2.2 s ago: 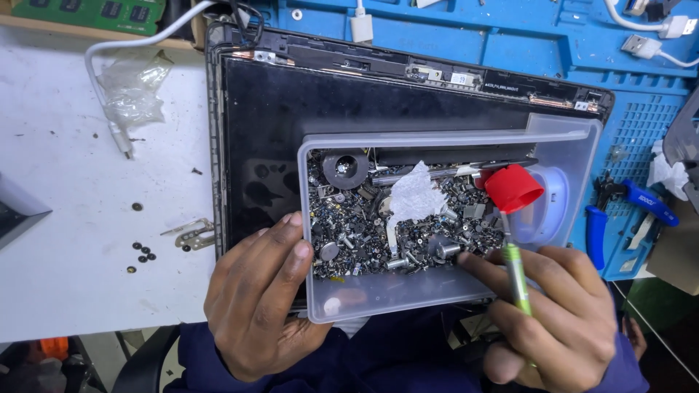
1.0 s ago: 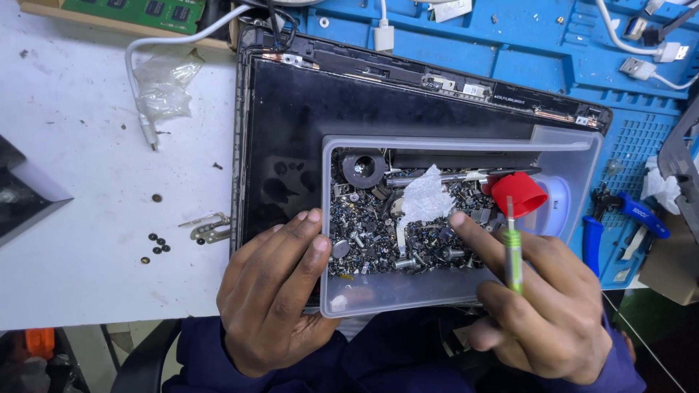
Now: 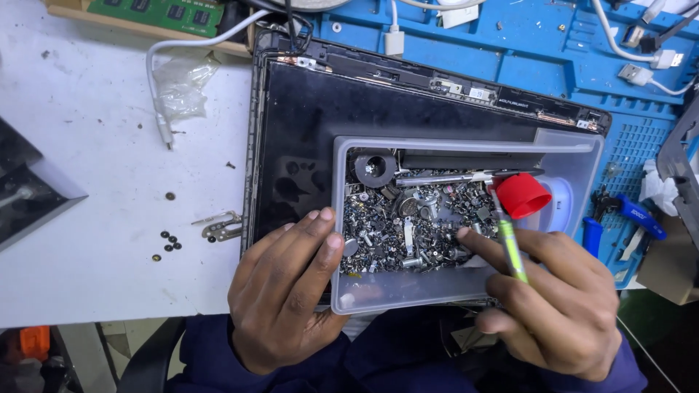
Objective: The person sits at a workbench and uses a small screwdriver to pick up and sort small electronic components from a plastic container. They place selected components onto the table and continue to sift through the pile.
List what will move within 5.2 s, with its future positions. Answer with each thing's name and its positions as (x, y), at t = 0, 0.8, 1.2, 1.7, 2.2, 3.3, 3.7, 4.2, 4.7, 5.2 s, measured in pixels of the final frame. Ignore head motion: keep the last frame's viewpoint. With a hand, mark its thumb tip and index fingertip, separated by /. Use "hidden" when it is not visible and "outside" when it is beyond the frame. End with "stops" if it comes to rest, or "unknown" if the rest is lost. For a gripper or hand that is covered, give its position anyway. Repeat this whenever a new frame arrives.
green precision screwdriver: (510, 246) (494, 230) (501, 235) (513, 209) (492, 187) outside outside outside outside outside
left hand: (364, 286)/(336, 240) (348, 280)/(339, 239) (331, 272)/(342, 240) (317, 276)/(342, 242) (312, 272)/(339, 242) outside outside outside outside outside
right hand: (474, 321)/(499, 288) (460, 283)/(485, 271) (465, 288)/(486, 277) (478, 234)/(474, 247) (477, 220)/(472, 246) outside outside outside outside outside

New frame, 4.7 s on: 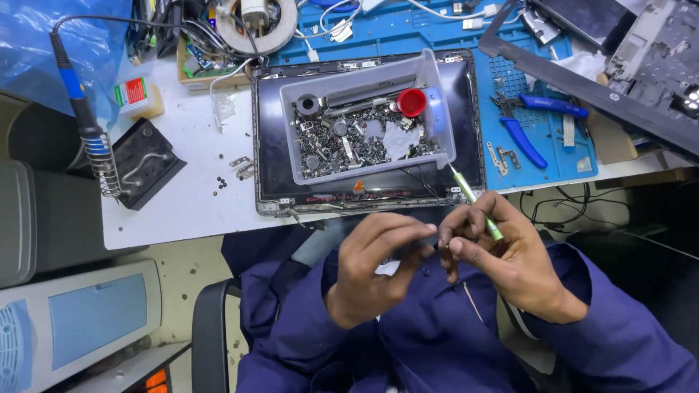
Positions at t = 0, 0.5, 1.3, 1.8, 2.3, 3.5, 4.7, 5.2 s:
green precision screwdriver: (470, 196) (477, 200) (476, 208) (477, 207) (480, 210) (177, 168) (174, 142) (200, 185)
tiny dark screw: (446, 246) (441, 250) (431, 254) (430, 258) (432, 261) hidden hidden hidden
left hand: (424, 239)/(428, 230) (430, 252)/(437, 248) (424, 249)/(425, 249) (426, 255)/(421, 252) (422, 259)/(425, 253) (167, 244)/(172, 242) (191, 227)/(196, 222) (193, 224)/(198, 222)
right hand: (453, 244)/(476, 236) (447, 250)/(474, 243) (434, 261)/(444, 238) (438, 266)/(452, 242) (440, 270)/(456, 245) (205, 217)/(202, 220) (207, 160)/(172, 160) (198, 187)/(199, 181)

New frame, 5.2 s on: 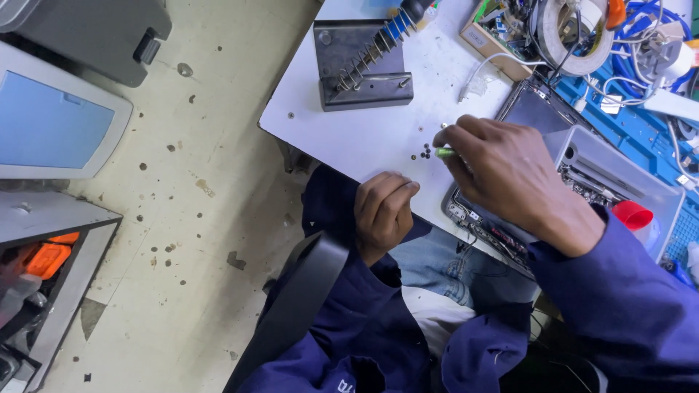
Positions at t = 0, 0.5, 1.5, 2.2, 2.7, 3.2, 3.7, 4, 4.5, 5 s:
green precision screwdriver: (446, 152) (430, 161) (437, 161) (623, 339) (622, 374) (641, 365) (488, 305) (459, 252) (520, 284) (670, 363)
left hand: (409, 184)/(416, 186) (414, 184)/(420, 184) (414, 184)/(421, 184) (478, 245)/(469, 241) (570, 300)/(564, 296) (552, 290)/(544, 286) (536, 284)/(533, 285) (526, 284)/(524, 284) (530, 287)/(527, 286) (555, 316)/(543, 311)
right hand: (446, 154)/(444, 146) (433, 164)/(433, 156) (438, 167)/(437, 160) (572, 325)/(574, 321) (602, 362)/(601, 360) (622, 350)/(615, 349) (496, 306)/(489, 304) (461, 267)/(461, 262) (458, 272)/(460, 269) (690, 346)/(663, 341)

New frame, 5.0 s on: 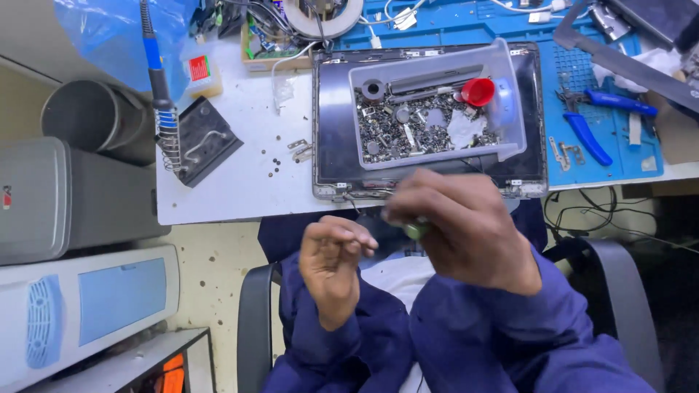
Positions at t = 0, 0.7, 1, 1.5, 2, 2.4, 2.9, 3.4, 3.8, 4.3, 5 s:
green precision screwdriver: (415, 228) (515, 240) (512, 245) (517, 238) (507, 225) (507, 219) (507, 217) (507, 221) (499, 225) (496, 235) (494, 256)
tiny dark screw: hidden (477, 234) (474, 238) (478, 240) (476, 245) (472, 244) (474, 243) (471, 243) hidden hidden (440, 223)
tiny round black nut: hidden (480, 234) (476, 238) (476, 241) (476, 245) (473, 244) (474, 243) (472, 243) hidden hidden (440, 223)
left hand: (353, 240)/(349, 241) (476, 227)/(471, 225) (477, 232)/(471, 228) (481, 236)/(476, 230) (479, 243)/(478, 234) (476, 241)/(469, 236) (476, 241)/(470, 237) (475, 240)/(469, 236) (478, 241)/(477, 236) (472, 228)/(473, 227) (438, 218)/(434, 219)
right hand: (427, 203)/(395, 215) (477, 229)/(481, 232) (475, 232)/(478, 236) (477, 239)/(484, 233) (477, 245)/(490, 230) (472, 247)/(488, 231) (473, 247)/(488, 234) (470, 246)/(487, 237) (467, 249)/(474, 241) (473, 241)/(475, 234) (512, 258)/(517, 249)

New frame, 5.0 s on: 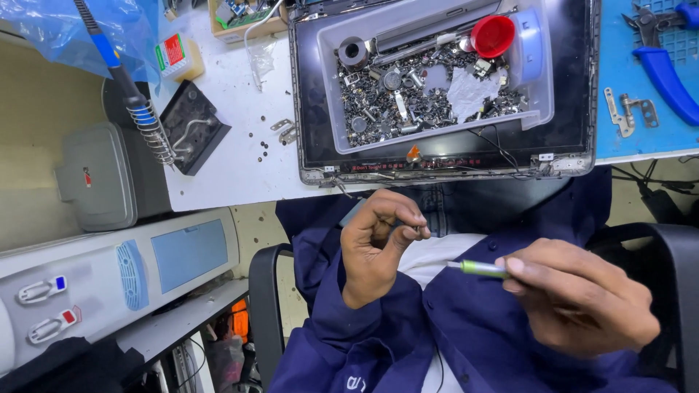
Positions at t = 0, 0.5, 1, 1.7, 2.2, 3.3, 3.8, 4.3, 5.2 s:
green precision screwdriver: (487, 270) (475, 245) (472, 245) (487, 251) (488, 253) (482, 253) (484, 255) (489, 241) (488, 217)
left hand: (414, 226)/(415, 222) (420, 228)/(417, 223) (424, 232)/(417, 232) (411, 241)/(413, 246) (410, 239)/(414, 247) (410, 237)/(418, 247) (410, 238)/(420, 248) (419, 219)/(429, 226) (426, 218)/(415, 210)
right hand: (511, 272)/(516, 264) (492, 249)/(500, 245) (499, 255)/(496, 242) (486, 259)/(508, 238) (491, 254)/(504, 241) (488, 260)/(490, 246) (488, 262)/(501, 245) (491, 237)/(505, 234) (488, 215)/(491, 210)

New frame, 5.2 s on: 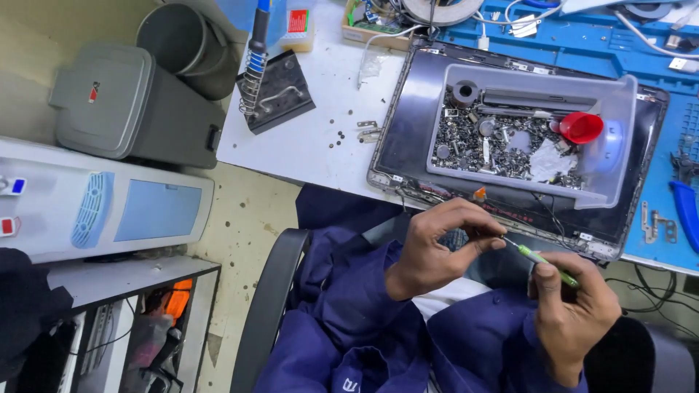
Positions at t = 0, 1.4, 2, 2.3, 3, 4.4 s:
green precision screwdriver: (541, 261) (567, 265) stops
left hand: (505, 241)/(502, 230) (315, 149)/(325, 131) (318, 145)/(329, 139) (319, 148)/(326, 141) (315, 147)/(322, 139) (328, 145)/(334, 129)
right hand: (546, 258)/(541, 257) (574, 265)/(569, 259) stops

